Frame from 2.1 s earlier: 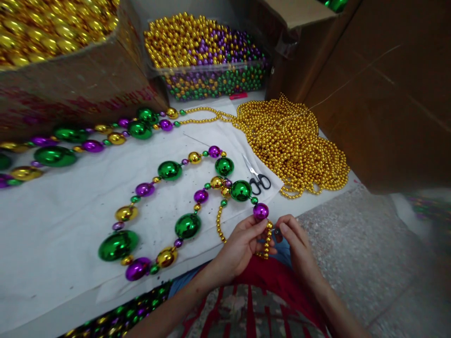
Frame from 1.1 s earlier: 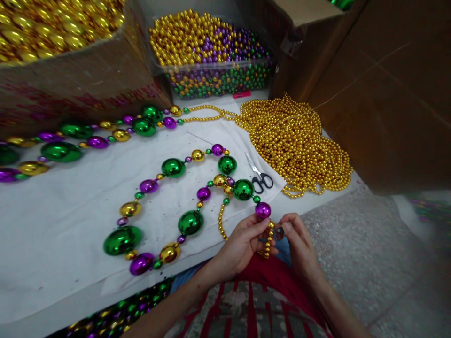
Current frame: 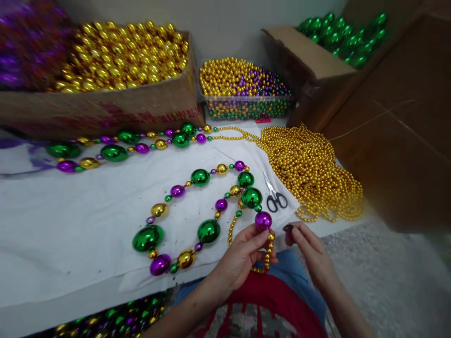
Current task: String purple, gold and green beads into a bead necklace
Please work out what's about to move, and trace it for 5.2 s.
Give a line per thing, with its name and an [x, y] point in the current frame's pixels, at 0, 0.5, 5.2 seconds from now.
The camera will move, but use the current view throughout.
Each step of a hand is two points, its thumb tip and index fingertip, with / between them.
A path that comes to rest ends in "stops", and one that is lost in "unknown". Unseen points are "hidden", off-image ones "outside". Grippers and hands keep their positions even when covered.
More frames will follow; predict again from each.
purple, gold and green large-bead necklace: [208, 218] [185, 218] hidden
red lighter: [288, 228] [248, 152] [245, 153]
left hand: [268, 232]/[272, 231] [219, 211]/[236, 228] unknown
right hand: [294, 227]/[288, 232] [248, 155]/[245, 155] [259, 168]/[256, 173]

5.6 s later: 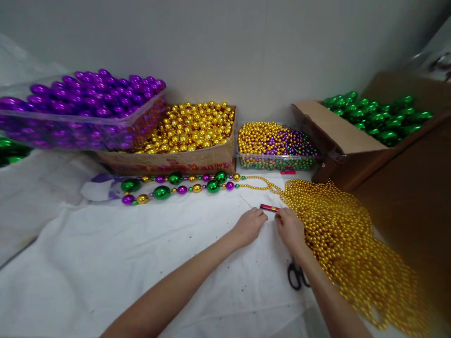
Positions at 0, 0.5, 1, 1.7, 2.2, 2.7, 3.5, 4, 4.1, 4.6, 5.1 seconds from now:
long thin beading needle: [248, 204] [259, 203] [285, 249] [284, 232] [291, 240] [284, 249] [283, 252] [284, 253] [285, 253] [287, 255] [289, 254]
left hand: [262, 222]/[265, 226] [266, 215]/[267, 219] [280, 236]/[278, 241] [288, 238]/[284, 245] [283, 246]/[288, 242] [279, 243]/[277, 249] [280, 251]/[278, 248] [280, 253]/[277, 249] [280, 253]/[277, 250] stops
right hand: [279, 216]/[277, 220] [330, 275]/[329, 285] [320, 252]/[318, 256] [284, 248]/[282, 241] unknown

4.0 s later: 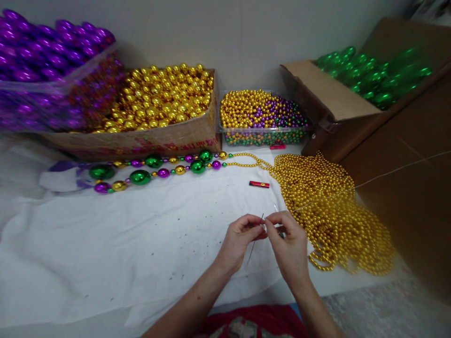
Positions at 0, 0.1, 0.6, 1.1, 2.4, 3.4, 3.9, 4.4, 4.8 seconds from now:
long thin beading needle: [255, 239] [255, 240] [256, 240] [256, 241] [251, 237] [244, 226] [245, 231] [242, 226] [244, 225]
thin white thread: [265, 222] [265, 222] [266, 223] [266, 223] [267, 228] [286, 238] [263, 225] [259, 219] [262, 217]
left hand: [266, 227]/[264, 224] [266, 228]/[264, 225] [266, 229]/[264, 226] [267, 231]/[265, 227] [267, 237]/[268, 235] [255, 223]/[257, 222] [262, 229]/[264, 230] [255, 225]/[257, 224] [256, 220]/[258, 225]
right hand: [269, 222]/[266, 227] [270, 223]/[266, 227] [271, 224]/[267, 229] [271, 224]/[267, 229] [270, 228]/[268, 231] [326, 245]/[325, 257] [266, 222]/[261, 218] [264, 216]/[259, 209] [269, 218]/[260, 211]

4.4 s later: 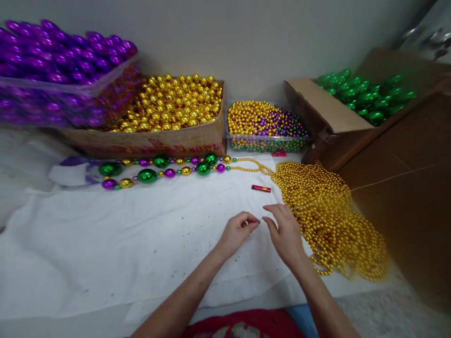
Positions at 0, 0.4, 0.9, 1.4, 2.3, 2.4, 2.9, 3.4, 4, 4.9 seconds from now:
long thin beading needle: [246, 225] [248, 224] [244, 223] [171, 227] [177, 224] stops
strand of small gold beads: hidden hidden hidden hidden [326, 263] [331, 266] [335, 266] [314, 268] [288, 248] [261, 283]
thin white thread: [261, 220] [264, 218] [260, 216] [230, 202] [265, 226] [277, 226] [288, 232] [300, 283] [301, 320] hidden
left hand: [257, 225]/[259, 225] [259, 220]/[260, 225] [253, 218]/[253, 225] [194, 209]/[194, 207] [225, 204]/[226, 204] [226, 202]/[226, 203] [246, 221]/[241, 216] [296, 265]/[302, 269] [268, 262]/[261, 270] [215, 315]/[206, 327]
right hand: [267, 217]/[262, 209] [271, 219]/[263, 211] [266, 220]/[262, 221] [265, 203]/[262, 207] [321, 264]/[314, 264] [354, 268]/[347, 269] [348, 246]/[341, 250] [303, 306]/[296, 314] outside [305, 276]/[299, 273]

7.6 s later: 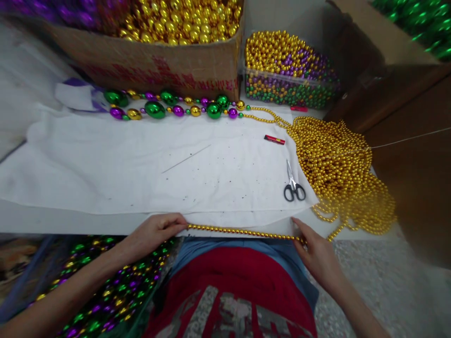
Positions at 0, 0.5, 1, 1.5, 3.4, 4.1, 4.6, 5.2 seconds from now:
strand of small gold beads: [243, 232] [236, 234] [236, 245] [237, 241] [242, 241] [238, 233] [235, 215] [229, 191]
left hand: [188, 227]/[186, 233] [183, 229]/[181, 234] [177, 238]/[178, 240] [178, 237]/[178, 240] [175, 240]/[177, 241] [181, 230]/[176, 236] [104, 183]/[100, 185] [92, 163]/[90, 165]
right hand: [296, 237]/[293, 219] [294, 241]/[290, 240] [296, 248]/[294, 245] [292, 244]/[290, 242] unknown

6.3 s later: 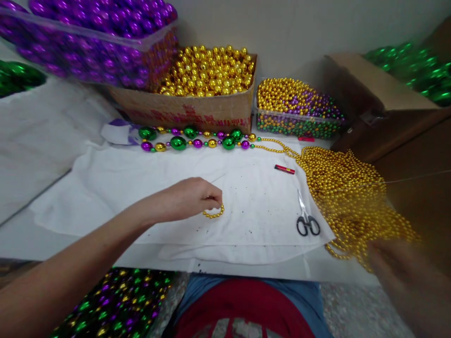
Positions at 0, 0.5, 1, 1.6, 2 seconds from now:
thin white thread: [292, 225] [271, 222] [270, 228] [235, 205] [277, 200]
left hand: [218, 207]/[218, 213] [211, 190]/[217, 190] [224, 205]/[234, 193] [247, 185]/[255, 181] [244, 200]/[242, 206]
right hand: [366, 250]/[365, 249] [331, 255]/[326, 250] [320, 264]/[314, 255] [240, 206]/[235, 210] [314, 195]/[312, 205]

